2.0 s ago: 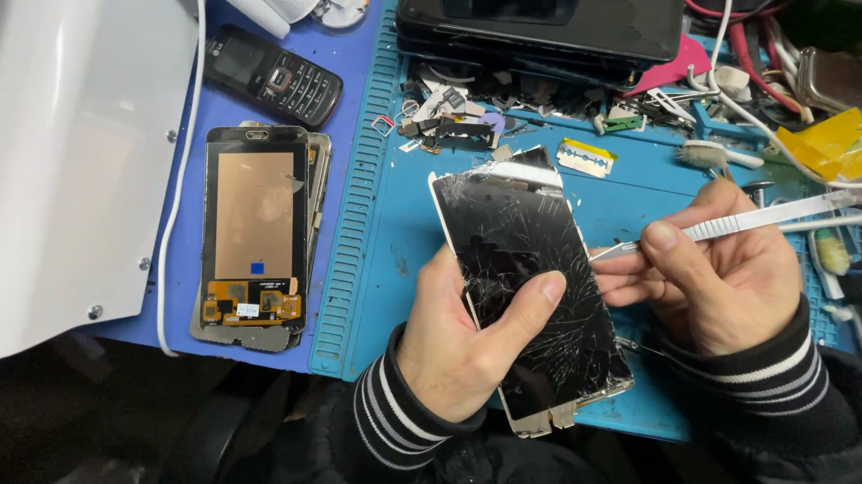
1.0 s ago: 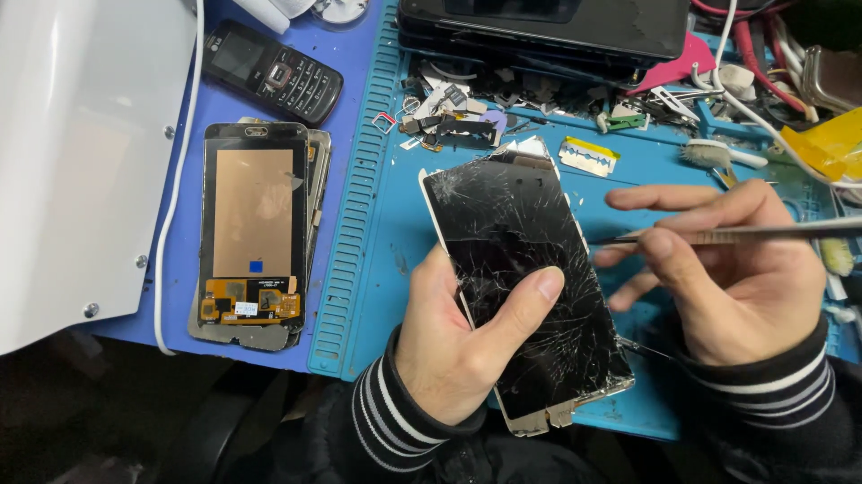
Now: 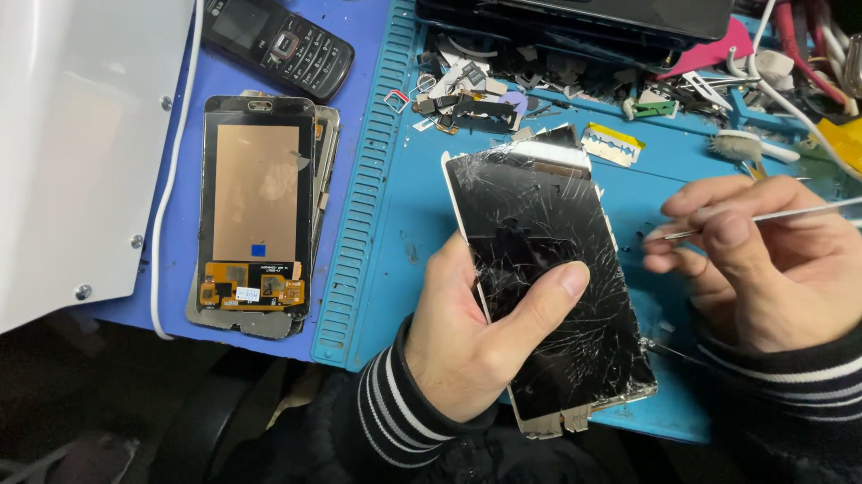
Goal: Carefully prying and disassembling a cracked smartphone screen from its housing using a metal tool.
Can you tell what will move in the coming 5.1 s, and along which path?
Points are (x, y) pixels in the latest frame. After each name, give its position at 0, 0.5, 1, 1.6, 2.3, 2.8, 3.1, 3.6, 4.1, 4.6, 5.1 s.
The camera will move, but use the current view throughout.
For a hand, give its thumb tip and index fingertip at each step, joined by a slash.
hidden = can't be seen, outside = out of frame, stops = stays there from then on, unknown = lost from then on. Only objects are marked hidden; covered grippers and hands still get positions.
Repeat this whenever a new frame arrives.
cracked smartphone screen assembly: (550, 280) (525, 256) (526, 252) (522, 250) (530, 255) (527, 268) (535, 268) (557, 296) (553, 272) (552, 270) (558, 254)
metal scalpel: (768, 218) (789, 241) (781, 214) (760, 278) (726, 280) (787, 217) (852, 256) (810, 206) (774, 220) (764, 230) (779, 208)
left hand: (572, 282)/(569, 240) (542, 253)/(541, 203) (542, 246)/(538, 199) (535, 242)/(535, 204) (537, 247)/(535, 210) (538, 256)/(535, 222) (542, 259)/(540, 232) (579, 284)/(580, 244) (576, 269)/(576, 220) (577, 269)/(579, 230) (579, 263)/(568, 201)
right hand: (725, 222)/(721, 224) (682, 226)/(705, 218) (683, 220)/(728, 199) (625, 254)/(643, 245) (621, 259)/(630, 250) (665, 234)/(683, 226) (688, 240)/(698, 234) (696, 237)/(722, 216) (712, 232)/(730, 212) (704, 233)/(730, 221) (677, 229)/(700, 223)

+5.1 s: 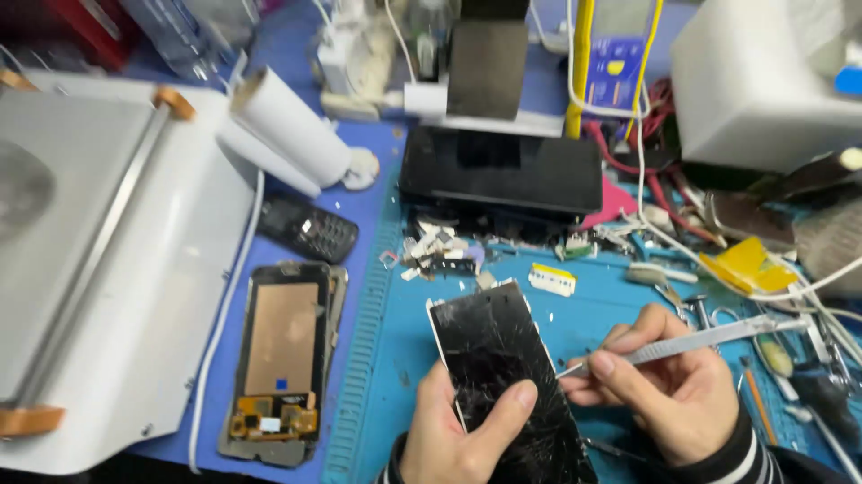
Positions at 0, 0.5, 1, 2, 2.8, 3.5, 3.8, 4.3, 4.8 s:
cracked smartphone screen assembly: (509, 393) (511, 404) (511, 401) (522, 444) (501, 420) (498, 411) (498, 411) (496, 402) (493, 408)
metal scalpel: (669, 347) (661, 367) (669, 370) (670, 368) (669, 370) (660, 375) (660, 373) (666, 370) (667, 376)
left hand: (523, 400)/(513, 351) (526, 414)/(515, 370) (530, 413)/(524, 370) (543, 435)/(538, 400) (519, 423)/(517, 386) (517, 418)/(511, 380) (517, 417)/(511, 378) (525, 425)/(527, 407) (526, 431)/(524, 400)
right hand: (605, 365)/(622, 359) (593, 382)/(609, 374) (592, 386)/(606, 374) (609, 386)/(606, 375) (644, 376)/(651, 355) (635, 373)/(643, 357) (632, 372)/(644, 357) (636, 369)/(654, 355) (633, 370)/(655, 363)

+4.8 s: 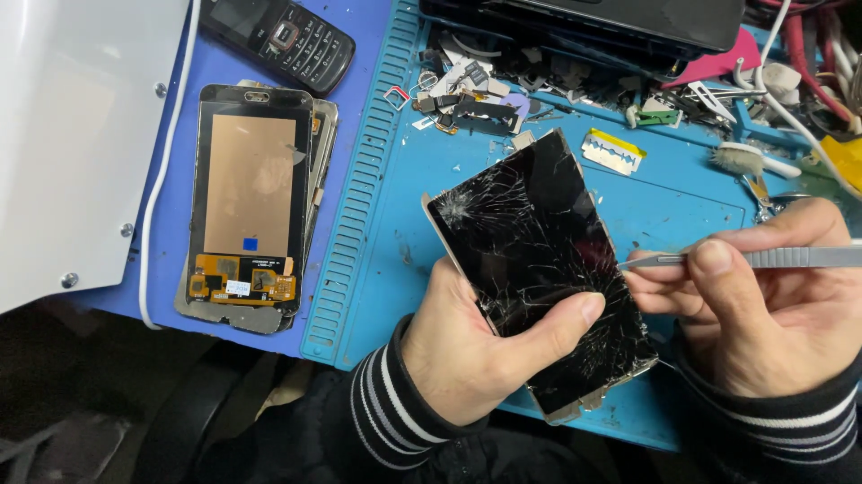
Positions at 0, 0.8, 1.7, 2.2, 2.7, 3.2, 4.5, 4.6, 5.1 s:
cracked smartphone screen assembly: (541, 276) (552, 294) (483, 234) (483, 241) (511, 256) (554, 287) (550, 288) (553, 293) (553, 296)
metal scalpel: (761, 258) (761, 256) (761, 284) (750, 273) (798, 247) (770, 255) (758, 257) stops
left hand: (585, 309)/(589, 270) (583, 312)/(592, 272) (503, 233)/(496, 173) (505, 235)/(504, 191) (546, 263)/(546, 228) (590, 301)/(597, 270) (586, 314)/(594, 292) (589, 314)/(594, 289) (590, 320)/(613, 272)
right hand: (714, 247)/(748, 241) (713, 259)/(734, 238) (638, 247)/(645, 236) (632, 243)/(669, 249) (755, 238)/(774, 226) (726, 246)/(738, 248) (696, 252)/(718, 254) stops

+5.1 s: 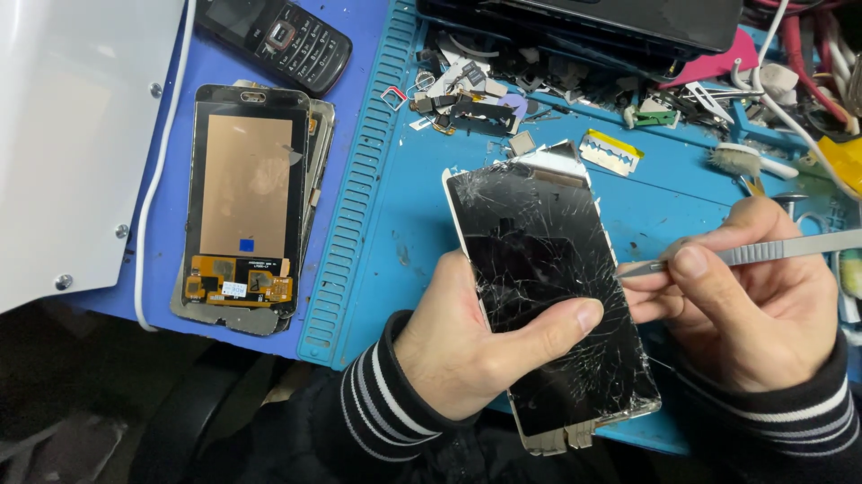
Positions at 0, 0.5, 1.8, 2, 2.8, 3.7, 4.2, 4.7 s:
cracked smartphone screen assembly: (552, 296) (566, 305) (557, 292) (559, 296) (564, 296) (577, 311) (568, 304) (558, 294)
metal scalpel: (752, 253) (767, 250) (777, 239) (770, 245) (764, 256) (766, 256) (806, 234) (780, 237)
left hand: (588, 320)/(611, 272) (593, 336)/(609, 290) (589, 314)/(593, 272) (592, 319)/(596, 286) (589, 326)/(591, 289) (593, 321)/(592, 242) (579, 297)/(581, 242) (567, 295)/(545, 247)
right hand: (692, 259)/(709, 255) (712, 247)/(739, 236) (719, 241)/(723, 242) (709, 242)/(719, 245) (674, 252)/(686, 259) (680, 253)/(689, 259) (723, 240)/(731, 213) (714, 240)/(716, 207)

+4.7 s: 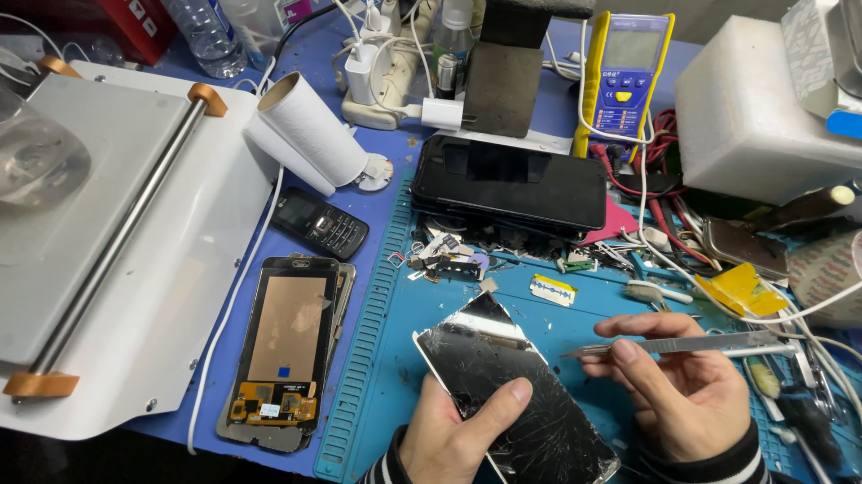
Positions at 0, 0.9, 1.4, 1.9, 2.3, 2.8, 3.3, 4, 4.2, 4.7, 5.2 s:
metal scalpel: (671, 346) (662, 361) stops
left hand: (518, 396)/(503, 362) (522, 399)/(518, 344) (523, 399)/(526, 352) (522, 400)/(519, 343) (523, 399)/(523, 348) (524, 399)/(528, 354) (523, 399)/(521, 349) (521, 400)/(522, 348) (520, 400)/(520, 348) (522, 398)/(520, 345) (524, 395)/(528, 349)
right hand: (627, 351)/(625, 326) (625, 355)/(627, 357) (626, 357)/(630, 358) (631, 356)/(641, 355) (629, 355)/(632, 351) stops

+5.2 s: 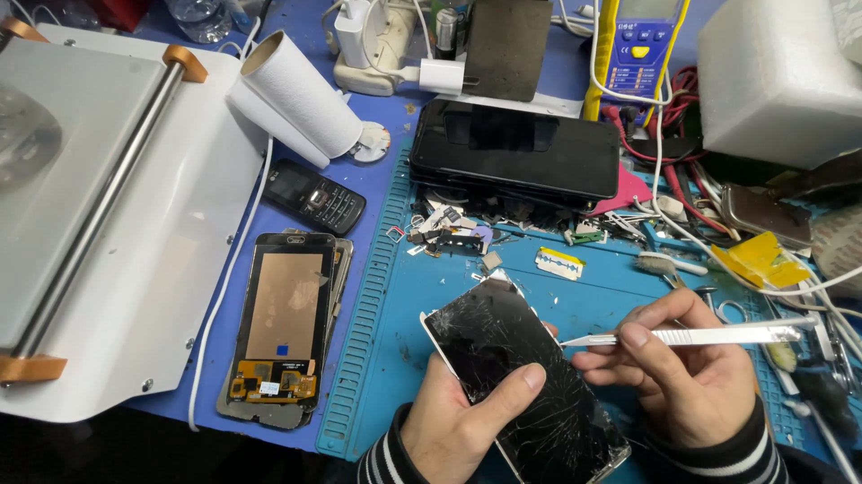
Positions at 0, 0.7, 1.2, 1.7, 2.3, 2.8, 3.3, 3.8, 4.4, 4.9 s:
cracked smartphone screen assembly: (524, 380) (522, 384) (506, 373) (498, 362) (503, 367) (512, 379) (516, 387) (526, 387) (537, 404) (493, 379)
metal scalpel: (677, 337) (678, 330) (675, 336) (665, 337) (664, 335) (666, 332) (672, 335) (667, 342) (694, 329) (725, 355)
left hand: (532, 378)/(536, 330) (533, 372)/(538, 350) (521, 362)/(521, 337) (518, 360)/(520, 337) (525, 368)/(524, 345) (528, 375)/(523, 347) (532, 383)/(529, 353) (539, 391)/(539, 357) (547, 405)/(543, 334) (499, 371)/(502, 320)
right hand: (637, 331)/(639, 328) (638, 324)/(656, 324) (636, 326)/(662, 329) (630, 328)/(660, 325) (627, 328)/(652, 327) (629, 329)/(646, 334) (634, 330)/(654, 335) (630, 341)/(651, 340) (657, 320)/(659, 317) (643, 341)/(663, 327)

